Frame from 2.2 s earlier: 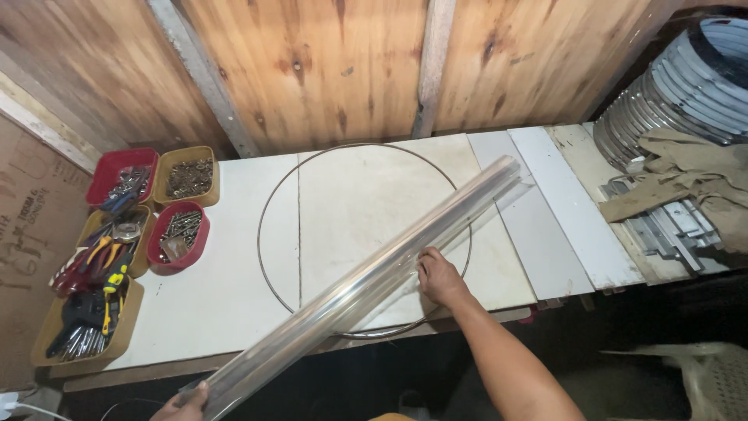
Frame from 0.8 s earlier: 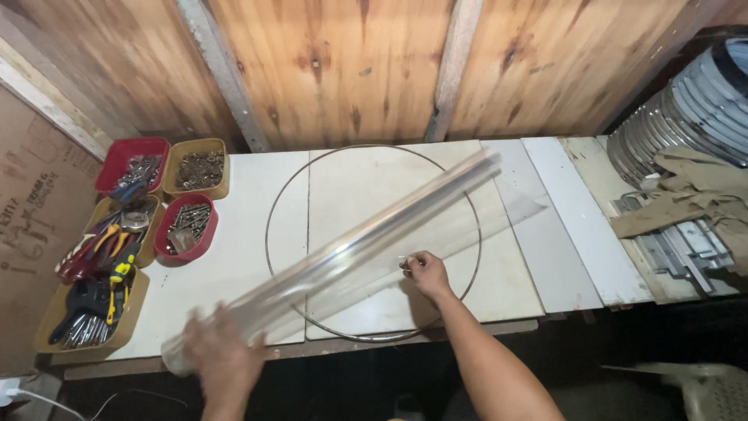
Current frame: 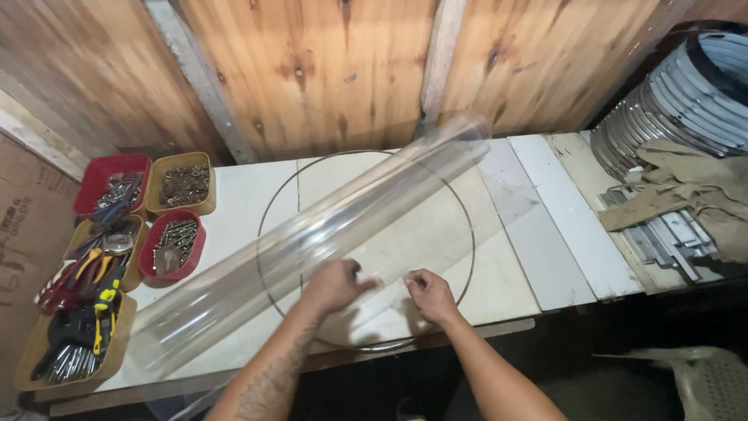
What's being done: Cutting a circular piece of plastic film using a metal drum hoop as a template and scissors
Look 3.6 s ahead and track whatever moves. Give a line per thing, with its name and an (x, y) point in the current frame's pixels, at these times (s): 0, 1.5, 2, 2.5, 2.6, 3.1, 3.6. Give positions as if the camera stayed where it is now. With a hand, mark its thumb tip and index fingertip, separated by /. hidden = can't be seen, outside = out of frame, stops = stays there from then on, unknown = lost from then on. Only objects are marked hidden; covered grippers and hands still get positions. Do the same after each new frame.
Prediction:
left hand: (374, 284)/(358, 274) (296, 247)/(297, 238) (365, 311)/(361, 302) (335, 321)/(334, 311) (344, 341)/(346, 314) (366, 335)/(364, 325) (374, 352)/(382, 332)
right hand: (408, 282)/(407, 276) (427, 268)/(418, 263) (361, 300)/(361, 303) (339, 316)/(338, 317) (339, 309)/(339, 311) (368, 319)/(368, 309) (379, 340)/(358, 341)

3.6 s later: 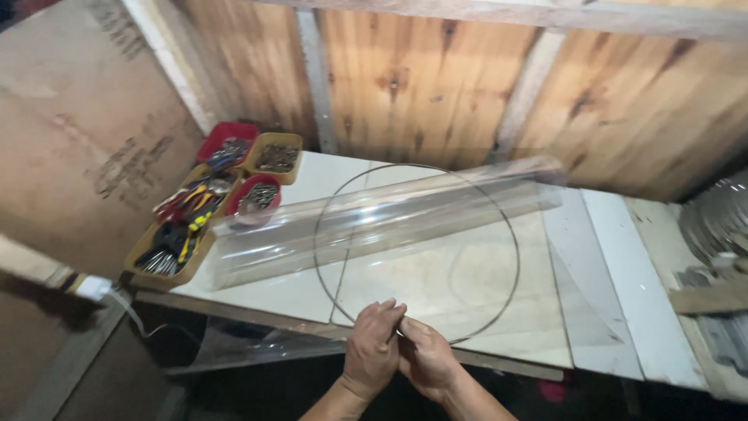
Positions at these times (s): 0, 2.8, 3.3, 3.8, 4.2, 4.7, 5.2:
clear plastic film sheet: (392, 246) (392, 246) (392, 246) (399, 255) (403, 261) (413, 277) (410, 300)
thin metal drum hoop: (416, 255) (416, 255) (416, 255) (426, 263) (444, 274) (491, 305) (485, 324)
left hand: (392, 324)/(403, 308) outside (259, 420)/(226, 389) (310, 357)/(300, 367) (335, 393)/(347, 385) (323, 410)/(327, 407) outside

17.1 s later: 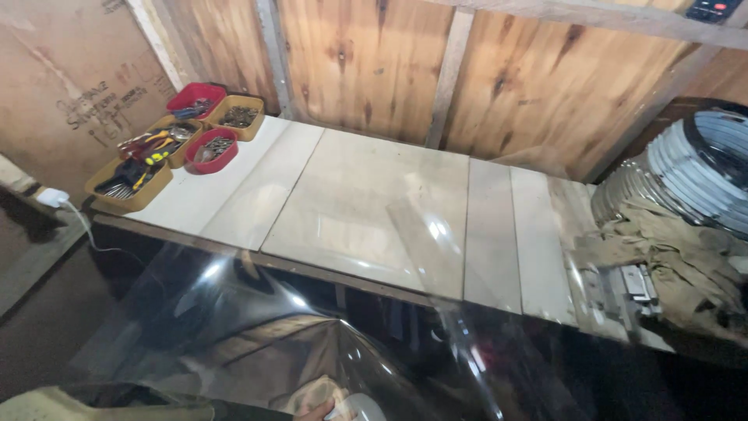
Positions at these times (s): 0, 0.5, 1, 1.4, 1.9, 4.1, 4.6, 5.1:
clear plastic film sheet: hidden (333, 300) (342, 288) (373, 282) (373, 282) hidden hidden (388, 272)
thin metal drum hoop: hidden (431, 121) (416, 127) (350, 222) (331, 298) (350, 191) (347, 198) (345, 210)

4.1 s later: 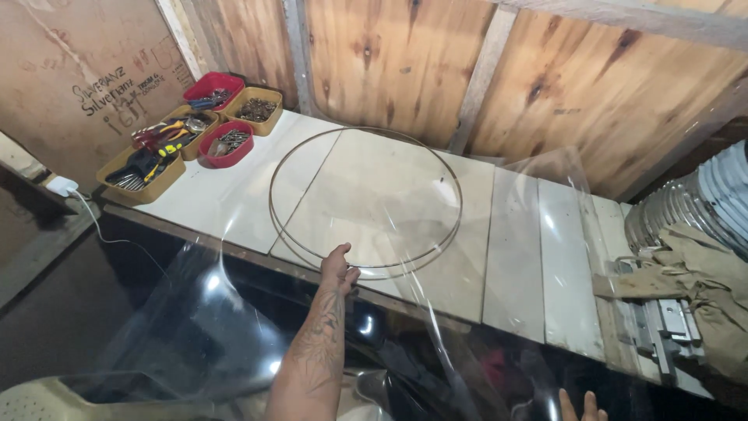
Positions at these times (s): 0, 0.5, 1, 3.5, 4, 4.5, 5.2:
clear plastic film sheet: hidden hidden (402, 289) hidden (351, 276) (330, 238) (297, 184)
thin metal drum hoop: (366, 196) (362, 203) (359, 217) (343, 218) (343, 218) (337, 213) (330, 201)
left hand: (349, 242)/(339, 256) (340, 255)/(337, 264) (326, 276)/(326, 283) unknown

